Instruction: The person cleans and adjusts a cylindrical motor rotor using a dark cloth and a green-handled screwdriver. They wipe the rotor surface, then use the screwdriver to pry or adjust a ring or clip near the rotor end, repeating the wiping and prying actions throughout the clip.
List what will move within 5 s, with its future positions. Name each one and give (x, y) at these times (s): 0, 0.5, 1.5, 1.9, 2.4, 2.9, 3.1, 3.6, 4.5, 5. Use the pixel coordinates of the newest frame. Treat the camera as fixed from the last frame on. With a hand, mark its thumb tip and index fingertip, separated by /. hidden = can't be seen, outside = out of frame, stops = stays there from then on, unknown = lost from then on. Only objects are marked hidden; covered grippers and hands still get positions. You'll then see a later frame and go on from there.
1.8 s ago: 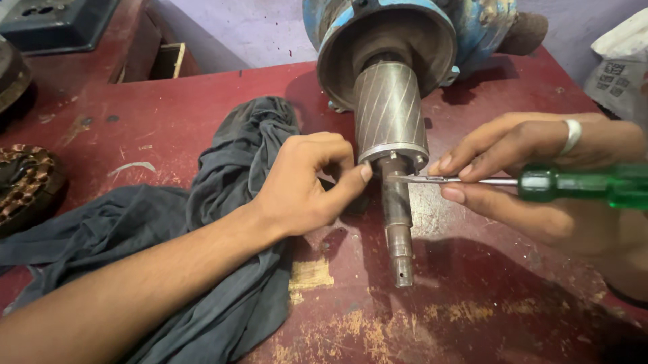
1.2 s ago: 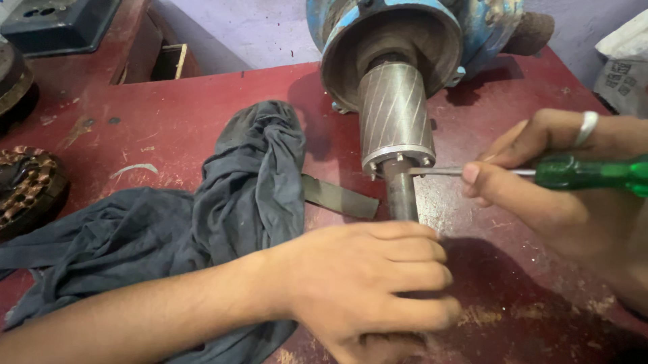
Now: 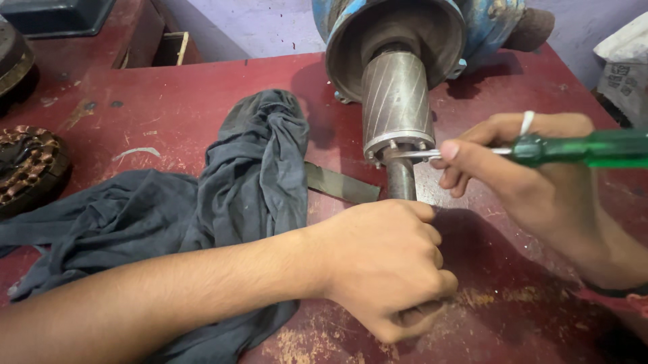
green-handled screwdriver: (542, 151) (546, 164) (530, 170) (518, 209) (515, 204) (552, 161) (521, 184) (526, 170) (559, 185) (523, 201)
left hand: (416, 315)/(402, 288) (422, 300)/(385, 272) (429, 293)/(410, 268) (431, 295)/(395, 264) (435, 299)/(404, 272) (431, 300)/(401, 272) (430, 303)/(410, 276) (425, 295)/(399, 270) (421, 298)/(411, 275) (429, 293)/(420, 272)
right hand: (450, 143)/(445, 151) (457, 142)/(457, 156) (438, 165)/(439, 163) (431, 179)/(436, 160) (428, 176)/(427, 158) (447, 150)/(459, 141) (430, 166)/(435, 154) (424, 161)/(445, 157) (443, 166)/(456, 163) (428, 176)/(435, 170)

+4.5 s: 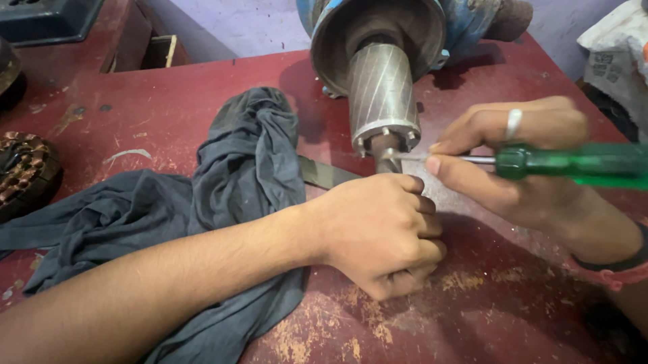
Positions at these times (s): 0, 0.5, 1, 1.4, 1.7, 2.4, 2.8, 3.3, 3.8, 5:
green-handled screwdriver: (532, 162) (501, 180) (512, 172) (507, 165) (505, 173) (505, 144) (479, 128) (519, 134) (550, 163) (513, 124)
left hand: (411, 279)/(400, 257) (418, 272)/(408, 253) (418, 274)/(408, 254) (417, 279)/(401, 255) (420, 278)/(398, 258) (426, 286)/(409, 263) (415, 284)/(396, 262) (418, 281)/(409, 263) (341, 98)/(337, 80) (372, 101)/(355, 99)
right hand: (425, 150)/(437, 147) (412, 161)/(419, 155) (419, 151)/(426, 141) (421, 150)/(428, 139) (413, 152)/(421, 143) (404, 141)/(417, 131) (392, 146)/(401, 135) (408, 122)/(417, 123) (460, 137)/(460, 139) (432, 147)/(432, 141)

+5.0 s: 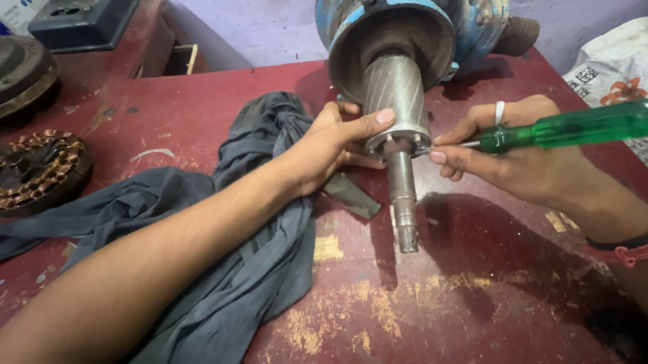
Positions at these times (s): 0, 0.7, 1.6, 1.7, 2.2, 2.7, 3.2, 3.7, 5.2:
green-handled screwdriver: (521, 136) (520, 151) (518, 172) (520, 169) (527, 172) (524, 168) (518, 174) (522, 168) (524, 163)
left hand: (389, 111)/(371, 110) (390, 109)/(396, 113) (400, 109)/(406, 120) (401, 108)/(413, 126) (398, 107)/(422, 121) (402, 108)/(416, 127) (400, 101)/(413, 116) (391, 106)/(411, 115) (405, 101)/(419, 127)
right hand: (444, 156)/(444, 151) (446, 158)/(449, 157) (451, 159)/(447, 165) (449, 159)/(444, 165) (453, 161)/(453, 167) (450, 163)/(447, 171) (446, 166)/(447, 168) (449, 162)/(450, 169) (446, 156)/(442, 170)

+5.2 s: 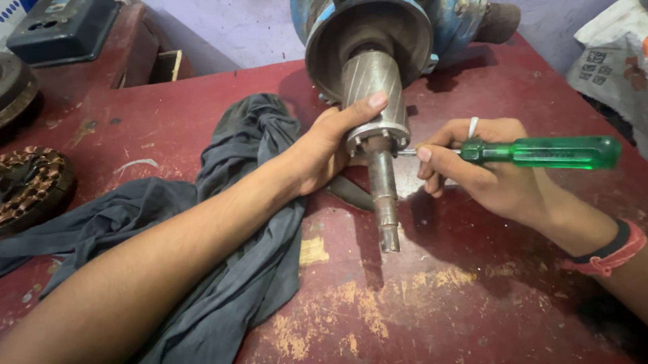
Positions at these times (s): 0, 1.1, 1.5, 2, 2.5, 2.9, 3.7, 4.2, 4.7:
green-handled screwdriver: (499, 153) (498, 154) (496, 177) (486, 216) (495, 190) (497, 179) (498, 164) (452, 225) (489, 199)
left hand: (376, 98)/(397, 123) (366, 101)/(390, 120) (368, 96)/(384, 117) (359, 95)/(386, 104) (370, 97)/(387, 112) (363, 96)/(390, 110) (363, 95)/(387, 110) (358, 91)/(384, 101) (362, 87)/(388, 97)
right hand: (423, 151)/(421, 165) (425, 156)/(424, 166) (422, 161)/(429, 161) (438, 183)/(440, 177) (431, 171)/(434, 168) (425, 163)/(432, 163) (425, 158)/(425, 159) (415, 198)/(423, 195) (430, 175)/(435, 174)

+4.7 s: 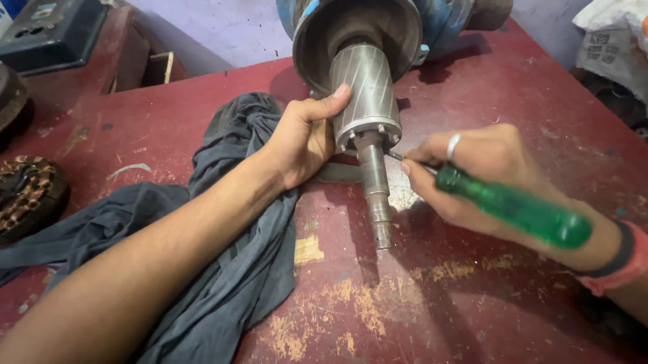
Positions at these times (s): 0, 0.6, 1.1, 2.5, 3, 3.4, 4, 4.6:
green-handled screwdriver: (476, 192) (486, 145) (479, 134) (484, 148) (487, 142) (483, 135) (485, 150) (482, 149)
right hand: (415, 169)/(420, 169) (415, 150)/(421, 160) (405, 142)/(409, 155) (411, 147)/(417, 153) (417, 142)/(425, 151) (410, 137)/(416, 151) (413, 143)/(418, 151) (409, 143)/(412, 153)

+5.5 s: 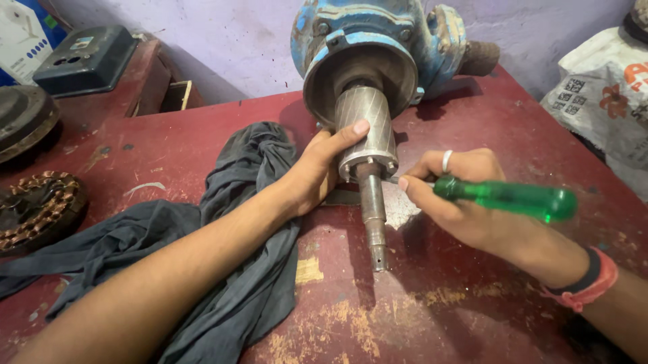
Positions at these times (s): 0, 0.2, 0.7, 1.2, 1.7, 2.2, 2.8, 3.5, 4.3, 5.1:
green-handled screwdriver: (471, 192) (489, 177) (485, 185) (487, 191) (486, 184) (484, 180) (484, 180) (487, 185) (493, 176) (539, 116)
left hand: (360, 121)/(379, 135) (359, 123)/(378, 132) (357, 120)/(383, 137) (359, 125)/(383, 128) (366, 120)/(385, 133) (360, 115)/(385, 131) (356, 118)/(384, 125) (352, 117)/(380, 124) (359, 119)/(385, 127) (296, 156)/(287, 134)
right hand: (406, 182)/(412, 187) (423, 177)/(427, 184) (420, 182)/(425, 185) (423, 179)/(427, 184) (420, 177)/(425, 185) (414, 176)/(420, 183) (419, 177)/(424, 184) (424, 183)/(432, 186) (422, 176)/(425, 185) (489, 98)/(485, 118)

